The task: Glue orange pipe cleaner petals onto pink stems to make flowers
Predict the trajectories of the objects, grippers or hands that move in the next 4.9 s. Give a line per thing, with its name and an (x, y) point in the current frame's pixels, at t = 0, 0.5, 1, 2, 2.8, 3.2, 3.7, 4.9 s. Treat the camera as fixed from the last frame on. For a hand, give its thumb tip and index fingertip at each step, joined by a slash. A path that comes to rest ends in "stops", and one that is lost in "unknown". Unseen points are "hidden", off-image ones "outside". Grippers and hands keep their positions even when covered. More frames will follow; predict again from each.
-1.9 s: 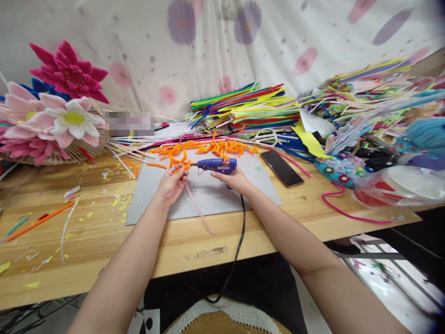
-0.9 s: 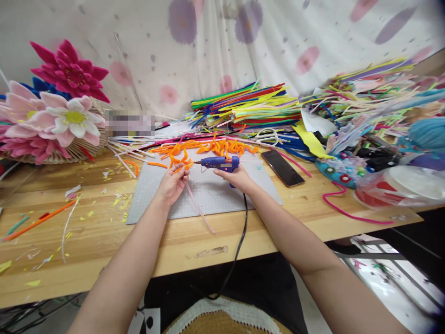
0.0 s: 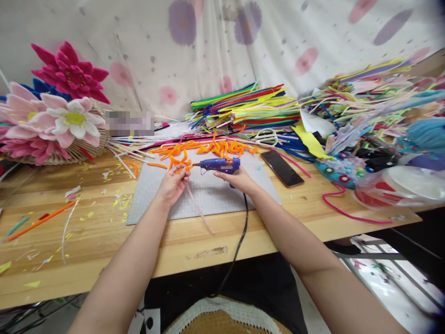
blue hot glue gun: (222, 165) (263, 148) (269, 159) (267, 164) stops
pink stem with orange flower head: (194, 198) (193, 197) (193, 198) (191, 196) (223, 191) (219, 195) (218, 196) (213, 201)
orange pipe cleaner petal: (179, 170) (176, 168) (176, 168) (166, 166) (188, 170) (194, 175) (195, 175) (183, 171)
left hand: (187, 170)/(184, 166) (183, 169)/(180, 164) (182, 169)/(179, 165) (162, 165)/(162, 162) (184, 175)/(182, 170) (192, 177)/(190, 175) (191, 177)/(188, 174) (190, 172)/(188, 172)
right hand: (214, 172)/(215, 168) (250, 151)/(251, 155) (258, 163)/(265, 165) (197, 168)/(196, 170) (210, 163)/(213, 164) (208, 166)/(211, 168) (206, 168)/(208, 170) (199, 172)/(199, 175)

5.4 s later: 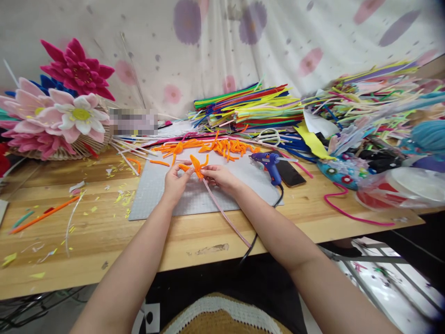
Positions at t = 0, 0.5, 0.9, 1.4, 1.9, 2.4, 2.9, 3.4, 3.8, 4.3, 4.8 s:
pink stem with orange flower head: (214, 199) (214, 198) (214, 199) (214, 199) (220, 192) (216, 193) (214, 189) (194, 201) (184, 201) stops
left hand: (193, 169)/(191, 164) (194, 168)/(192, 165) (194, 167)/(191, 165) (190, 164)/(186, 162) (200, 165)/(203, 171) (199, 164)/(204, 167) (194, 164)/(199, 165) (191, 165)/(200, 166) (185, 164)/(194, 165) stops
right hand: (200, 172)/(200, 174) (200, 172)/(200, 174) (195, 176)/(198, 174) (197, 169)/(200, 172) (200, 166)/(199, 172) (196, 167)/(198, 177) (201, 163)/(203, 174) (216, 152)/(220, 159) (212, 161)/(218, 171) (210, 163)/(217, 175) (207, 168)/(211, 173)

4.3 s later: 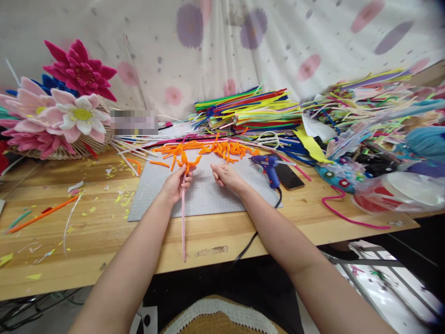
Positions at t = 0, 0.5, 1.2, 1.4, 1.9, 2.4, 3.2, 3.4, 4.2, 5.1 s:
pink stem with orange flower head: (184, 202) (183, 202) (177, 205) (179, 203) (179, 205) (178, 206) (197, 172) (197, 171) (197, 171) (176, 204)
orange pipe cleaner petal: (180, 163) (180, 163) (189, 163) (192, 165) stops
left hand: (186, 166)/(195, 167) (186, 166)/(194, 167) (193, 166)/(199, 176) (197, 169)/(200, 176) (198, 171)/(200, 175) (202, 174)/(200, 174) (196, 175)/(195, 176) (196, 175)/(195, 177) (201, 174)/(195, 180) (195, 173)/(197, 175)
right hand: (210, 165)/(216, 177) (208, 170)/(211, 175) (207, 169)/(208, 161) (202, 174)/(203, 171) (203, 173)/(204, 171) (204, 172)/(203, 173) (203, 175)/(203, 176) (202, 175)/(202, 176) (201, 173)/(203, 175) (203, 175)/(207, 158)

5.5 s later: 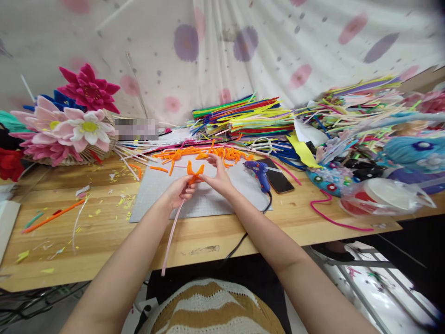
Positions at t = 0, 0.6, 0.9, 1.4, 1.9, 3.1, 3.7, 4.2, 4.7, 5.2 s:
left hand: (195, 176)/(199, 180) (192, 177)/(196, 180) (191, 176)/(192, 176) (188, 175)/(188, 178) (184, 172)/(187, 177) (190, 174)/(191, 174) (186, 173)/(187, 175) (181, 173)/(182, 178) (179, 170)/(177, 179) (193, 175)/(193, 180)
right hand: (199, 175)/(205, 157) (196, 174)/(195, 175) (197, 174)/(197, 175) (197, 174)/(197, 175) (198, 172)/(198, 173) (199, 172)/(199, 173) (198, 172)/(197, 173) (197, 172)/(197, 173) (197, 172)/(196, 173) (194, 174)/(193, 175)

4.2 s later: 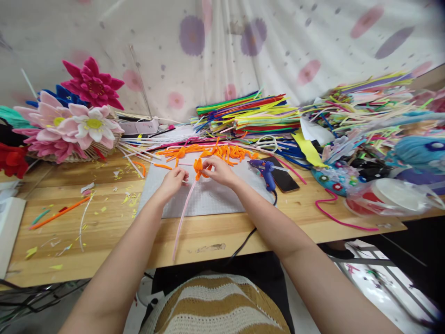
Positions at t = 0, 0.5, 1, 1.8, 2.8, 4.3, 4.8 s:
pink stem with orange flower head: (186, 203) (186, 203) (183, 204) (174, 196) (190, 165) (189, 176) (189, 174)
orange pipe cleaner petal: (197, 166) (197, 166) (192, 166) (188, 160) (188, 160) (190, 166) (192, 165)
left hand: (187, 171)/(187, 176) (184, 168)/(182, 177) (199, 173)/(199, 179) (197, 166)/(195, 169) (196, 167)/(192, 175) (185, 177)/(190, 177) (185, 177)/(191, 178)
right hand: (203, 170)/(202, 171) (203, 170)/(201, 171) (199, 172)/(198, 173) (198, 168)/(198, 169) (196, 170)/(197, 171) (194, 180)/(193, 179) (193, 178)/(193, 177)

